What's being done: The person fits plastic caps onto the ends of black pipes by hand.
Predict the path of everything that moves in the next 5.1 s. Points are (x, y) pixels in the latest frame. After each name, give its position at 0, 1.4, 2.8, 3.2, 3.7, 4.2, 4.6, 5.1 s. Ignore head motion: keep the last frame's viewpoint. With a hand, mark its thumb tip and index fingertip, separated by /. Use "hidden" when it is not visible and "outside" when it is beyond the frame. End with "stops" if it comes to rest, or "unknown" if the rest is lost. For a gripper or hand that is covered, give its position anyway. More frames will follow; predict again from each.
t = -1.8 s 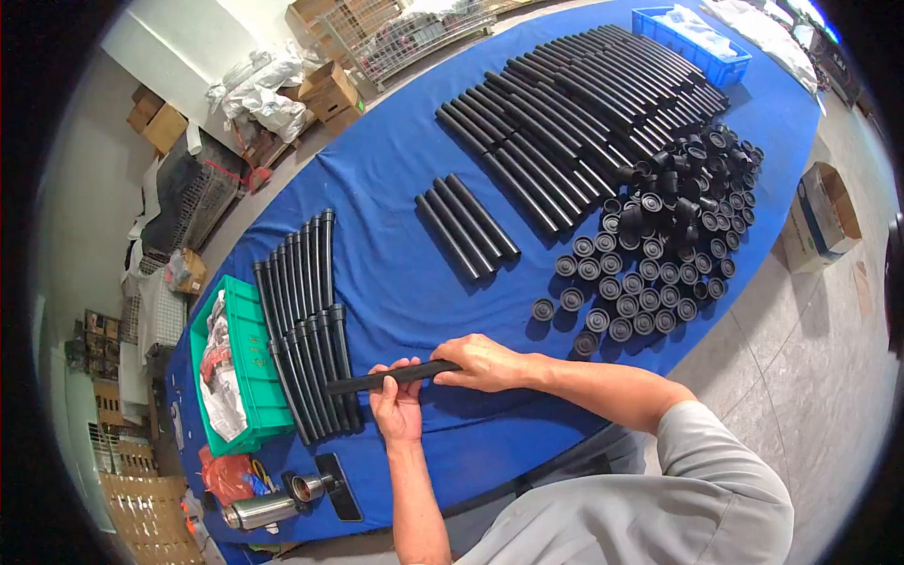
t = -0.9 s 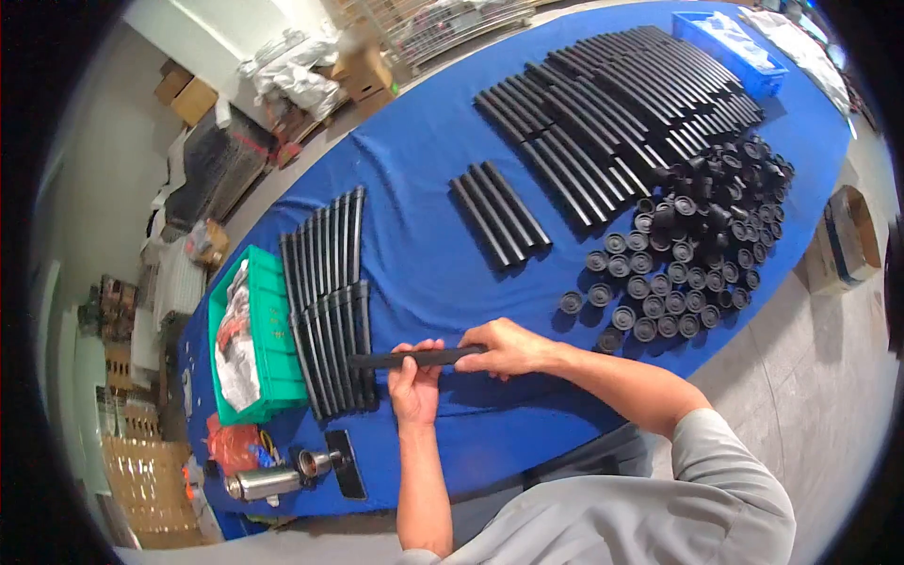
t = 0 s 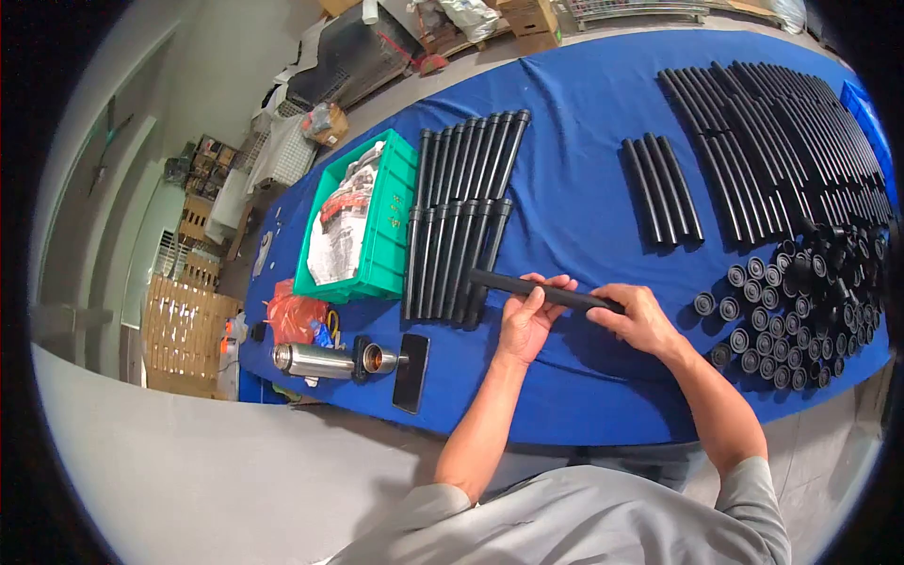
black pipe with end cap: (548, 294) (539, 291) (564, 292) (574, 310) (520, 186) (433, 138) stops
left hand: (537, 288)/(542, 277) (533, 284)/(541, 276) (537, 301)/(538, 274) (524, 319)/(532, 297) (477, 227)/(471, 210) (431, 159)/(419, 158) (432, 164)/(423, 164) (431, 166)/(425, 167)
right hand: (592, 313)/(594, 293) (596, 307)/(598, 289) (603, 292)/(598, 290) (596, 310)/(590, 308) (593, 305)/(602, 266) (588, 317)/(591, 284) (588, 315)/(590, 291) (589, 315)/(591, 296)

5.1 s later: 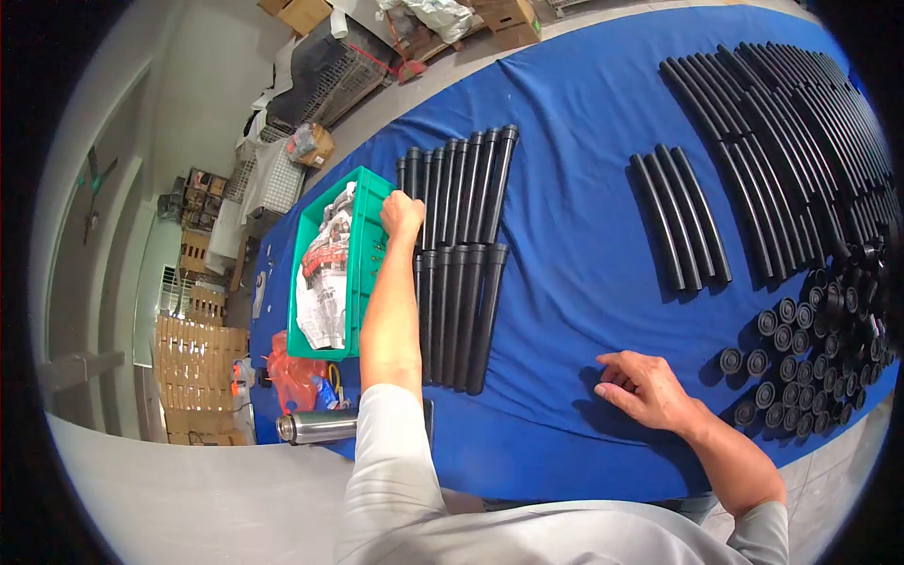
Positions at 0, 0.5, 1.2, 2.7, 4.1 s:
black pipe with end cap: (401, 188) (401, 190) (403, 195) (427, 225) (427, 225)
black pipe: (660, 222) (660, 222) (660, 222) (618, 236) (619, 287)
round black plastic cap: (730, 362) (730, 362) (730, 362) (730, 362) (659, 345)
left hand: (411, 204)/(405, 205) (412, 206)/(405, 208) (419, 214)/(392, 198) (634, 245)/(627, 221) (668, 360)/(669, 315)
right hand: (601, 390)/(603, 364) (601, 390)/(602, 364) (603, 391)/(603, 366) (601, 402)/(606, 388) (597, 434)/(609, 419)

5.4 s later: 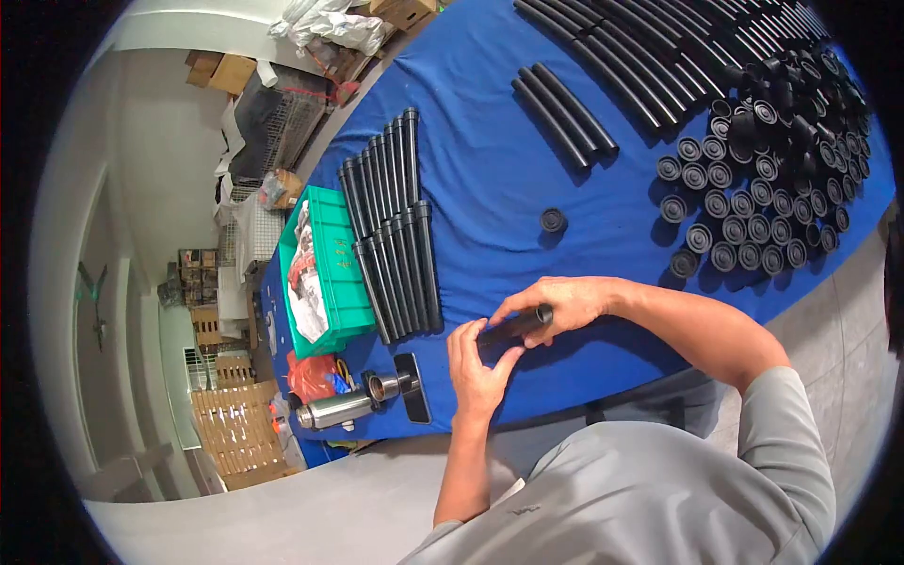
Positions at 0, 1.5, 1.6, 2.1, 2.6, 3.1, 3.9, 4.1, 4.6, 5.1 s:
black pipe: (511, 328) (513, 344) (514, 346) (500, 347) (497, 352) (502, 337) (502, 321) (494, 321) (444, 275) (449, 255)
round black plastic cap: (552, 220) (552, 220) (552, 220) (552, 220) (552, 220) (552, 220) (552, 220) (552, 220) (539, 225) (527, 231)
left hand: (515, 345)/(484, 322) (479, 357)/(503, 338) (479, 359)/(501, 339) (487, 359)/(503, 335) (501, 368)/(495, 350) (524, 393)/(512, 373) (508, 344)/(480, 339) (495, 336)/(474, 323) (451, 282)/(446, 256) (479, 248)/(463, 234)
right hand: (532, 345)/(495, 329) (539, 351)/(494, 339) (539, 352)/(497, 342) (534, 348)/(495, 336) (531, 344)/(487, 324) (528, 339)/(498, 327) (526, 330)/(502, 313) (521, 325)/(502, 303) (545, 240)/(533, 213) (525, 247)/(517, 222)

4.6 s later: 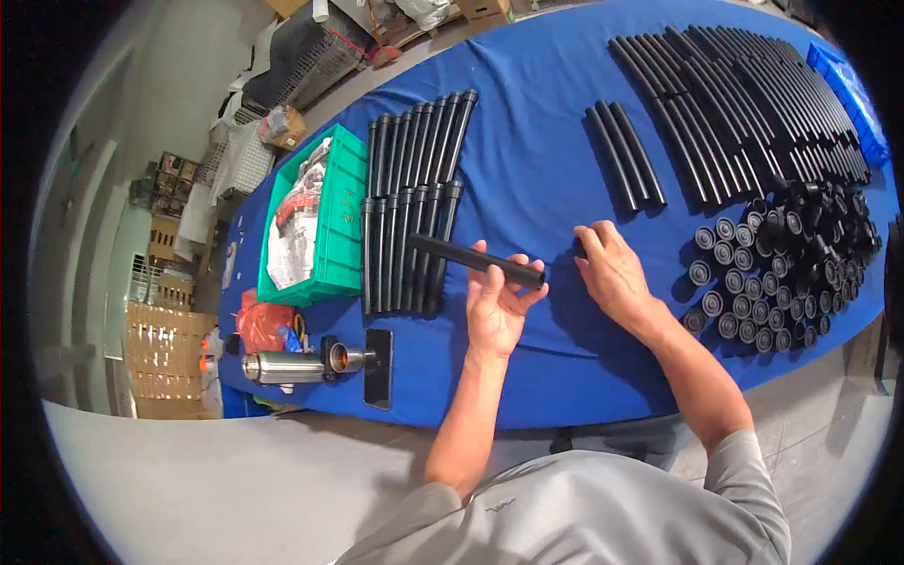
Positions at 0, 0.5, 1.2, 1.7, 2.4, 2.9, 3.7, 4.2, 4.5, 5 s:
black pipe: (479, 261) (485, 243) (485, 252) (495, 247) (503, 254) (502, 254) (506, 255) stops
round black plastic cap: (581, 246) (569, 246) (569, 251) (569, 250) (577, 261) (575, 263) (575, 270) (575, 265) (574, 269) hidden
left hand: (486, 270)/(485, 243) (523, 247)/(506, 228) (528, 248)/(511, 237) (487, 244)/(488, 228) (497, 251)/(496, 240) (502, 253)/(499, 242) stops
right hand: (581, 262)/(581, 233) (567, 261)/(563, 236) (561, 267)/(563, 242) (562, 268)/(567, 245) (557, 274)/(562, 253) (558, 275)/(561, 250) (557, 279)/(562, 256) (558, 277)/(561, 254) (558, 282)/(562, 261) (559, 289)/(561, 262)

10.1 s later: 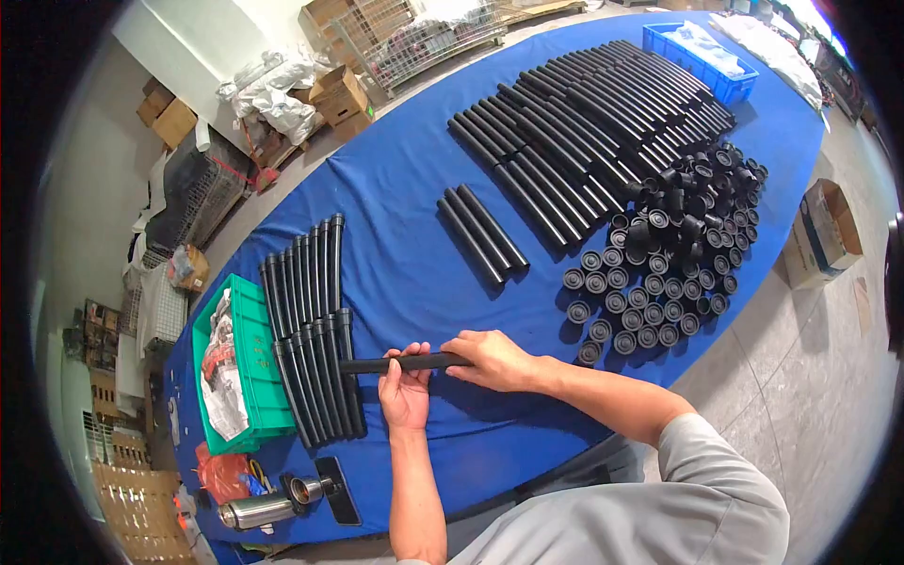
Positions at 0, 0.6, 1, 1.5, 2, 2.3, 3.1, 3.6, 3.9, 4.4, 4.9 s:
black pipe: (410, 363) (405, 361) (405, 363) (401, 363) (401, 370) (402, 369) (400, 370) (402, 368) (405, 369) (443, 376) (277, 292)
round black plastic cap: hidden hidden (467, 354) (464, 354) (464, 364) (464, 361) (459, 364) (466, 354) (473, 331) (453, 326) (269, 257)
left hand: (391, 361)/(396, 351) (390, 359)/(396, 350) (387, 360)/(393, 351) (387, 360)/(393, 351) (383, 368)/(390, 358) (384, 369)/(391, 359) (383, 368)/(389, 356) (381, 370)/(386, 355) (319, 409)/(344, 383) (445, 406)/(420, 373) (285, 293)/(270, 282)
right hand: (453, 376)/(445, 349) (449, 364)/(444, 343) (452, 378)/(449, 360) (450, 370)/(442, 346) (452, 383)/(443, 359) (452, 382)/(445, 359) (448, 379)/(439, 355) (445, 370)/(444, 356) (451, 341)/(455, 324) (451, 336)/(448, 316) (444, 366)/(442, 336)

